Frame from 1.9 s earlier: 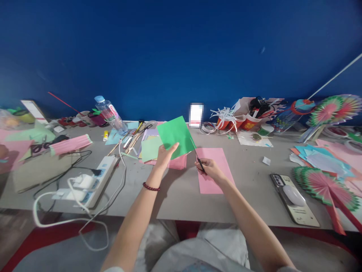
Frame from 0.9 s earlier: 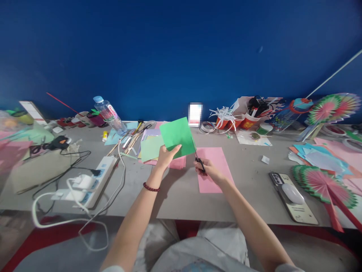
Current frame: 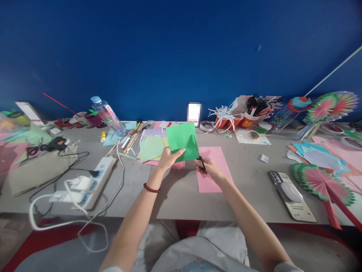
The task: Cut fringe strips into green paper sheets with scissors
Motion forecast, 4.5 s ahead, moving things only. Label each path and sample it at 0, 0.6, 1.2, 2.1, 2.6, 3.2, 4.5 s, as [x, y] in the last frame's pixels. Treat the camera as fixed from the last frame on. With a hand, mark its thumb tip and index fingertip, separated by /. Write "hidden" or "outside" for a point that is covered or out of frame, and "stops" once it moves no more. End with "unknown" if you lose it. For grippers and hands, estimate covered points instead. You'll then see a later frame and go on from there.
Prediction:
green paper sheet: [183, 142] [183, 142] [182, 141] [182, 141] [182, 141] [187, 146] [189, 147]
left hand: [185, 150]/[183, 147] [186, 150]/[184, 147] [185, 150]/[184, 147] [185, 149]/[184, 147] [185, 150]/[184, 148] [190, 154]/[188, 150] [191, 155]/[189, 154]
right hand: [194, 161]/[197, 164] [194, 161]/[198, 165] [194, 160]/[198, 165] [194, 159]/[198, 165] [194, 160]/[198, 165] [196, 158]/[198, 163] [199, 155]/[200, 161]

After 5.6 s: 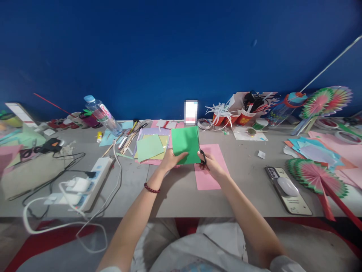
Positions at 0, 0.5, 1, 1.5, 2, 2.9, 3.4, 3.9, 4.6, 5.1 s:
green paper sheet: [186, 145] [187, 146] [187, 146] [187, 146] [188, 147] [188, 148] [175, 138] [171, 135] stops
black-handled scissors: [201, 153] [202, 153] [202, 153] [203, 153] [202, 153] [203, 153] [199, 152] [195, 158] stops
left hand: [189, 153]/[187, 151] [189, 154]/[187, 153] [190, 154]/[188, 151] [190, 155]/[188, 150] [190, 155]/[189, 150] [191, 156]/[189, 151] [181, 145]/[178, 144] [175, 142]/[174, 143] stops
right hand: [197, 152]/[199, 159] [197, 152]/[199, 159] [198, 151]/[200, 159] [199, 151]/[200, 158] [199, 150]/[201, 158] [199, 149]/[202, 157] [197, 151]/[195, 160] [190, 159]/[193, 165] stops

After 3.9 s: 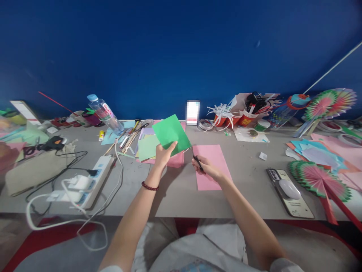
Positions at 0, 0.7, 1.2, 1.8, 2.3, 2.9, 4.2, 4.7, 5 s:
green paper sheet: [172, 135] [174, 136] [174, 136] [173, 135] [173, 136] [173, 136] [180, 140] stops
left hand: [177, 142]/[175, 142] [179, 144]/[177, 143] [178, 143]/[177, 143] [178, 143]/[177, 142] [178, 143]/[177, 142] [178, 143]/[176, 142] [184, 148]/[183, 146] stops

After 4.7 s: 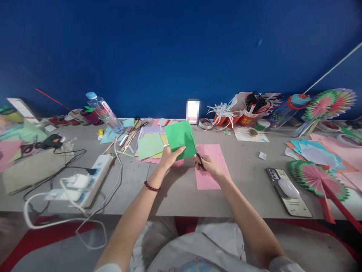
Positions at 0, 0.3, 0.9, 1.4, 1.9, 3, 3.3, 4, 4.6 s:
green paper sheet: [180, 140] [180, 140] [180, 139] [180, 140] [184, 143] [187, 145] stops
left hand: [186, 147]/[184, 146] [185, 147]/[184, 145] [185, 147]/[183, 144] [185, 147]/[184, 145] [188, 150]/[187, 148] [191, 153]/[188, 154] stops

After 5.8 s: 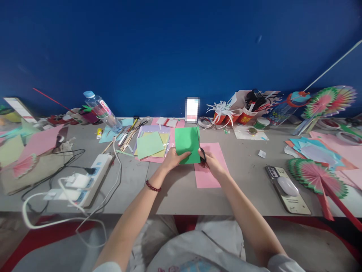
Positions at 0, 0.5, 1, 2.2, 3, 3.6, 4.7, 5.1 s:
green paper sheet: [188, 145] [187, 145] [188, 146] [168, 133] [172, 135] stops
black-handled scissors: [202, 152] [202, 152] [202, 152] [195, 159] stops
left hand: [191, 152]/[189, 150] [191, 152]/[190, 150] [192, 153]/[190, 150] [175, 139]/[174, 141] stops
right hand: [198, 149]/[200, 159] [198, 149]/[200, 158] [198, 149]/[201, 158] [189, 157]/[193, 165] stops

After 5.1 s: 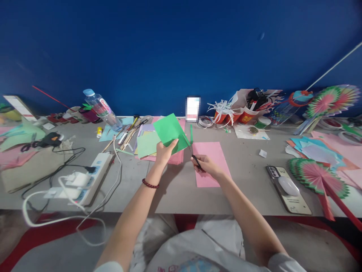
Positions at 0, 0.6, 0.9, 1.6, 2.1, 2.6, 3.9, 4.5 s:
green paper sheet: [171, 134] [172, 134] [174, 135] [177, 138] [177, 137] [177, 137] [179, 138] [182, 141]
left hand: [178, 140]/[176, 140] [178, 140]/[177, 140] [180, 142]/[178, 142] [183, 144]/[182, 143] [183, 144]/[181, 144] [183, 143]/[181, 145] [185, 145]/[183, 145] [188, 147]/[186, 144]

